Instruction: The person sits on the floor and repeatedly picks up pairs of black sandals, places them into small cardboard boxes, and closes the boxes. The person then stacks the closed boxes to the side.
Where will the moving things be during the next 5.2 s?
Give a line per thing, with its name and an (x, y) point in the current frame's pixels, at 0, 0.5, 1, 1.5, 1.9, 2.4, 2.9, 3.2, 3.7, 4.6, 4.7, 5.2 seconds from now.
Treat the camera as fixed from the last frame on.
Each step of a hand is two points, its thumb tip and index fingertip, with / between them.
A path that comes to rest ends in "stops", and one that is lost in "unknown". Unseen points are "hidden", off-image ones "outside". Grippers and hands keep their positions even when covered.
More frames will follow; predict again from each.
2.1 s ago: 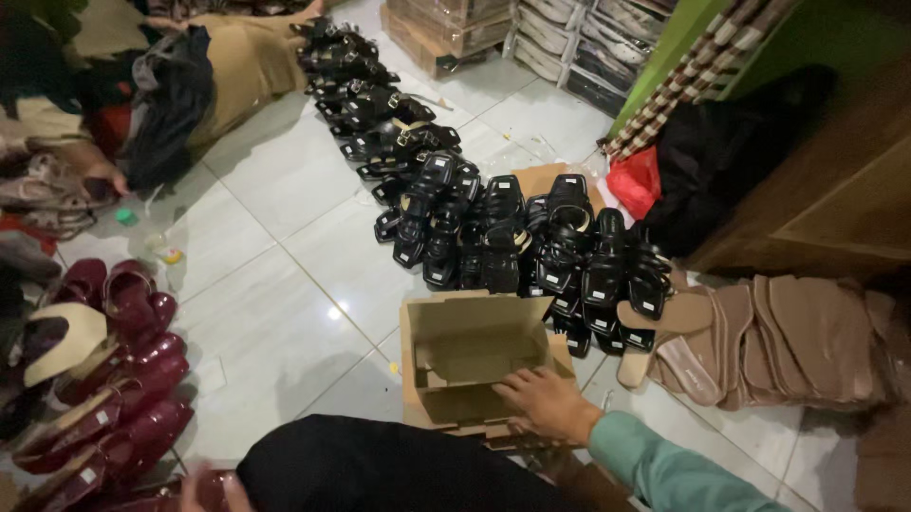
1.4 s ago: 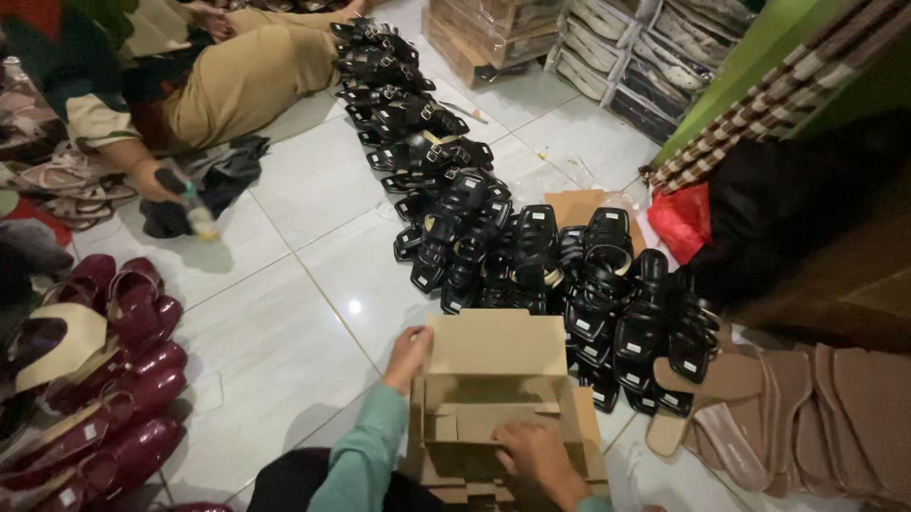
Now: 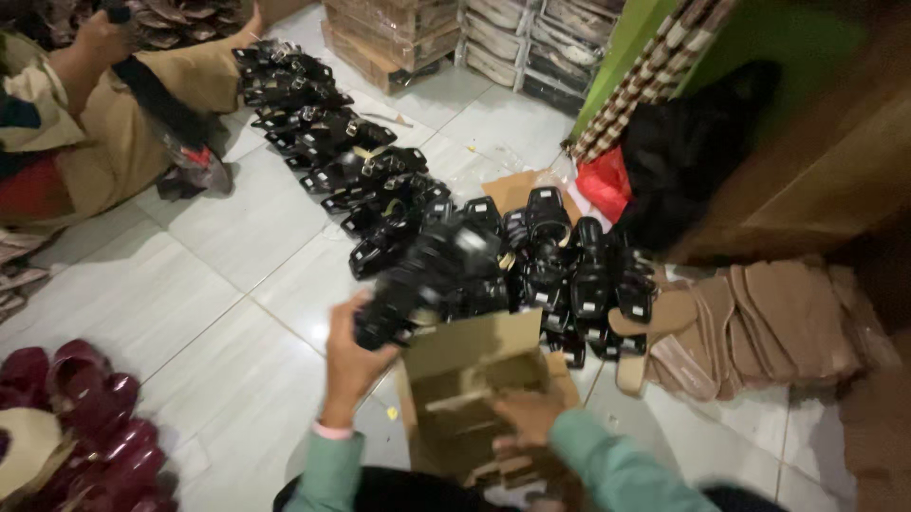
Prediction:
small cardboard shoe box: (477, 391) (500, 377) (500, 377) (500, 377) (500, 377) (492, 378) (495, 383) (492, 377) (486, 379) (491, 395) (495, 393) (497, 385)
black strappy sandal: (430, 270) (555, 351) (589, 369) (508, 362) (500, 377) (491, 375) (488, 382) (488, 382) (488, 382) hidden hidden hidden
black strappy sandal: (424, 290) (530, 370) (506, 381) (502, 393) hidden hidden hidden hidden hidden hidden hidden hidden
left hand: (399, 341)/(368, 299) (495, 392)/(498, 348) (471, 390)/(482, 361) (471, 396)/(467, 366) (455, 416)/(449, 391) (441, 423)/(440, 403) (444, 425)/(448, 382) (453, 430)/(440, 377) (456, 423)/(435, 377) (464, 426)/(473, 406) (472, 422)/(481, 404) (470, 420)/(481, 396)
right hand: (497, 442)/(485, 395) (609, 339)/(603, 326) (662, 350)/(648, 340) (571, 351)/(566, 343) (545, 379)/(532, 363) (548, 378)/(534, 358) (544, 381)/(523, 353) (539, 390)/(525, 354) (488, 355)/(486, 311) (543, 408)/(499, 389) (543, 406)/(499, 390) (538, 395)/(507, 381)

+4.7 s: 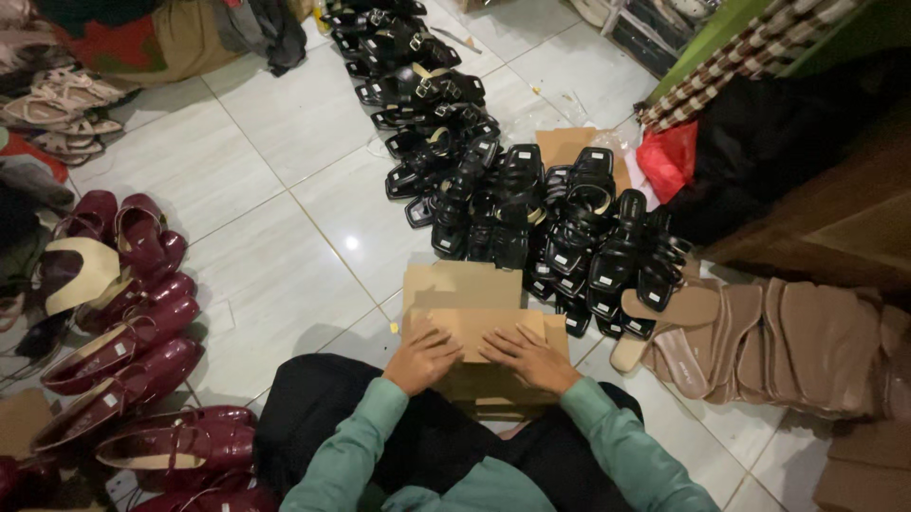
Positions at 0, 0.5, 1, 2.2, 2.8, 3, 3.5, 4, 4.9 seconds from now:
small cardboard shoe box: (474, 348) (475, 342) (473, 351) (549, 362) (762, 476) (756, 486) (767, 463) (754, 452) (754, 452)
small cardboard shoe box: hidden hidden hidden hidden (493, 346) (493, 346) (482, 340) (521, 330) (492, 353)
left hand: (446, 368)/(459, 354) (445, 365)/(461, 347) (448, 375)/(459, 362) (446, 377)/(449, 367) (427, 378)/(462, 378) (423, 375)/(453, 375) (424, 384)/(448, 377) (452, 415)/(453, 392) (446, 360)/(452, 352)
right hand: (517, 375)/(480, 348) (515, 363)/(489, 341) (521, 378)/(490, 352) (568, 391)/(581, 329) (722, 489)/(732, 449) (739, 477)/(732, 439) (747, 467)/(774, 429) (561, 400)/(572, 380) (544, 356)/(555, 347)

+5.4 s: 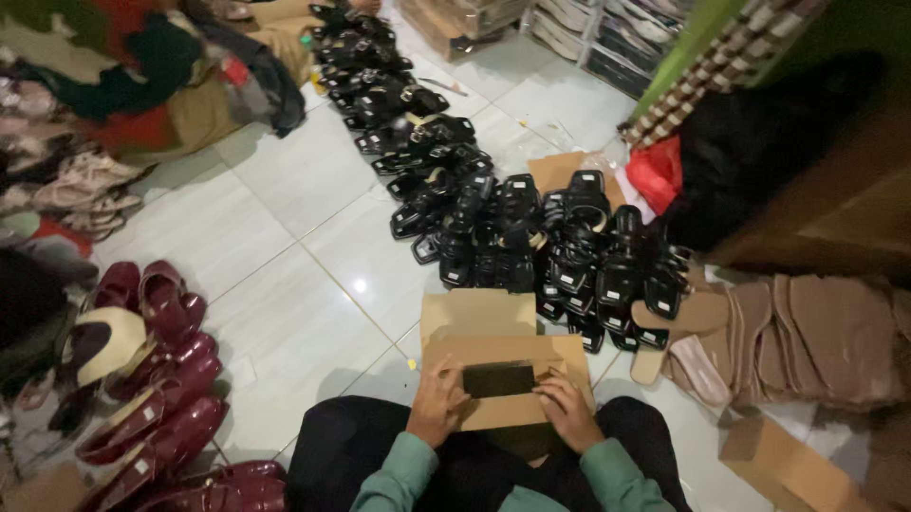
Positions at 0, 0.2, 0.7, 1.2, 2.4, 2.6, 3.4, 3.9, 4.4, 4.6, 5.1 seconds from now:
small cardboard shoe box: (498, 387) (510, 382) (512, 388) (501, 375) (511, 385) (500, 371) (504, 361) (508, 379) stops
black strappy sandal: (465, 225) (465, 225) (465, 225) (465, 225) (465, 225) (465, 225) (447, 191) (508, 325) (648, 401) (681, 411) (523, 369)
black strappy sandal: hidden hidden hidden hidden hidden hidden (452, 207) (489, 348) (514, 368) (516, 374) (519, 389)
left hand: (468, 399)/(467, 370) (475, 400)/(465, 387) (441, 365)/(431, 355) (448, 333)/(441, 338) (490, 406)/(486, 393) (421, 288)/(424, 280) (445, 238)/(422, 226) (443, 395)/(443, 324) (470, 361)/(475, 343) (471, 383)/(485, 350) (481, 383)/(489, 357)
right hand: (541, 400)/(539, 390) (565, 383)/(571, 365) (553, 382)/(571, 362) (570, 424)/(549, 403) (564, 428)/(549, 398) (558, 422)/(547, 394) (531, 388)/(530, 377) (638, 360)/(606, 337) (716, 426)/(699, 415) (753, 443)/(735, 432) (593, 376)/(590, 358)

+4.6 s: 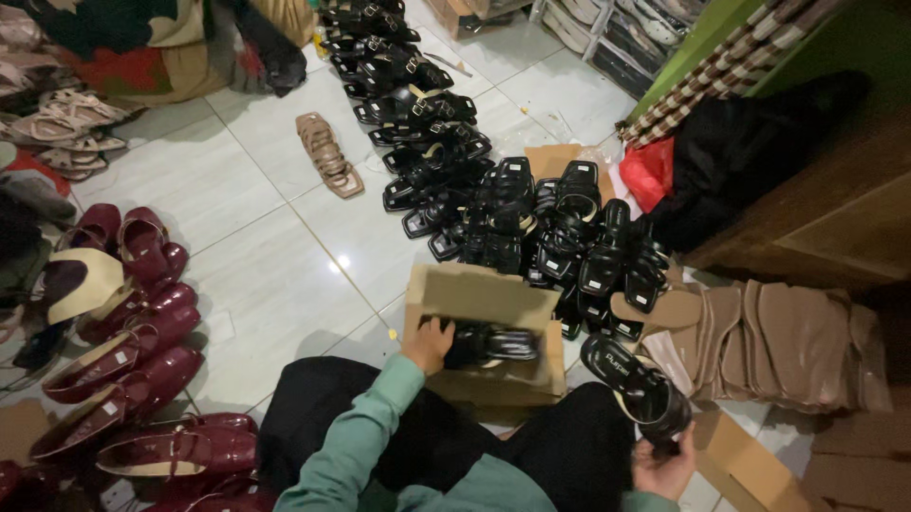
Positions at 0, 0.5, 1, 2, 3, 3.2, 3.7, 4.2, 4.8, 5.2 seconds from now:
small cardboard shoe box: (484, 348) (484, 348) (484, 348) (483, 332) (473, 334) (470, 333) (478, 335) (474, 331) (474, 348) (476, 344)
black strappy sandal: (636, 387) (492, 337) (481, 343) (474, 339) (474, 339) (474, 339) (474, 339) (474, 339) hidden hidden
left hand: (439, 351)/(455, 319) (450, 349)/(460, 325) (436, 338)/(446, 328) (430, 372)/(438, 353) (427, 354)/(428, 341) (426, 352)/(424, 323) (433, 357)/(411, 317) (432, 364)/(417, 321) (422, 373)/(433, 344) (448, 376)/(463, 362)
right hand: (697, 419)/(683, 409) (558, 350)/(557, 333) (527, 366)/(520, 349) (521, 372)/(516, 334) (514, 355)/(515, 328) (513, 355)/(513, 328) (513, 359)/(514, 334) (455, 286)/(443, 260) (509, 384)/(473, 359) (508, 383)/(483, 358)

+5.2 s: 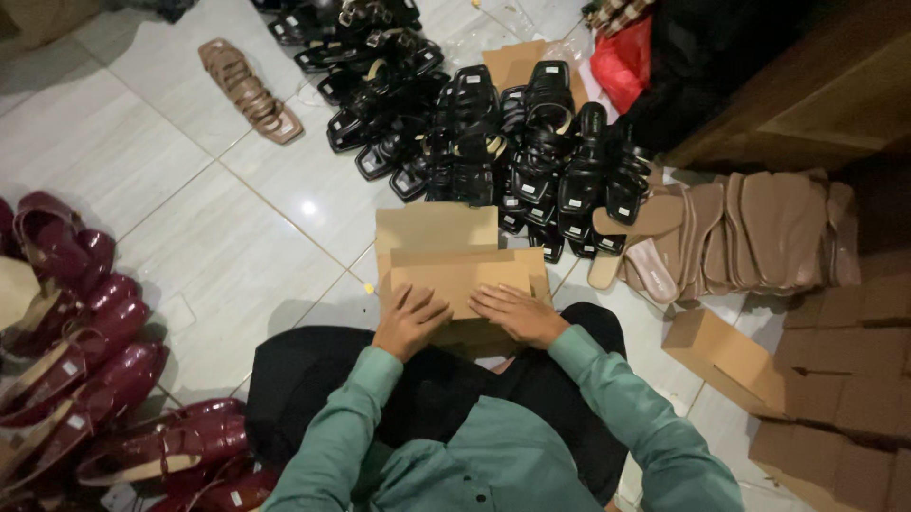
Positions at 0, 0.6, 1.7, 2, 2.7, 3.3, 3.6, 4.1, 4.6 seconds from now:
small cardboard shoe box: (458, 296) (462, 299) (735, 421) (738, 408) (738, 381) stops
small cardboard shoe box: hidden hidden (463, 275) (474, 287) (495, 255) (457, 277) (447, 295) (438, 323) (417, 331)
left hand: (435, 326)/(449, 310) (428, 328)/(446, 310) (409, 315)/(443, 304) (417, 328)/(441, 316) (459, 382)/(493, 328) (464, 393)/(468, 333) (465, 397)/(467, 331) (463, 432)/(475, 357) (451, 429)/(465, 357)
right hand: (498, 323)/(469, 302) (502, 323)/(478, 308) (683, 429)/(739, 410) (682, 413)/(735, 390) (584, 359)/(602, 342) (512, 322)/(504, 314) (508, 308)/(507, 287) (501, 306)/(489, 288) (495, 320)/(482, 293)

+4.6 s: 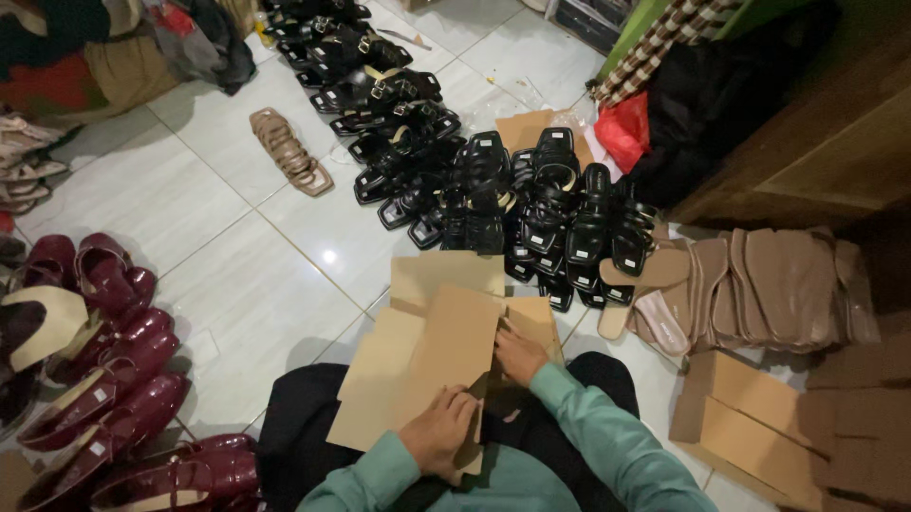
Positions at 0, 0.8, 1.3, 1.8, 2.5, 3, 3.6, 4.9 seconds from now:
small cardboard shoe box: (427, 377) (401, 387) (413, 389) (433, 363) (486, 346) (492, 345) (486, 340) (472, 329)
left hand: (458, 481)/(473, 405) (452, 452)/(443, 395) (407, 339)/(390, 348) (437, 324)/(422, 312) (455, 377)/(419, 329) (462, 359)/(464, 343) (455, 354)/(461, 347) (408, 284)/(415, 289)
right hand: (505, 370)/(492, 343) (455, 380)/(445, 345) (466, 395)/(443, 355) (477, 372)/(465, 350) (514, 366)/(545, 362) (527, 339)/(531, 328) (527, 342)/(523, 336) (530, 364)/(512, 341)

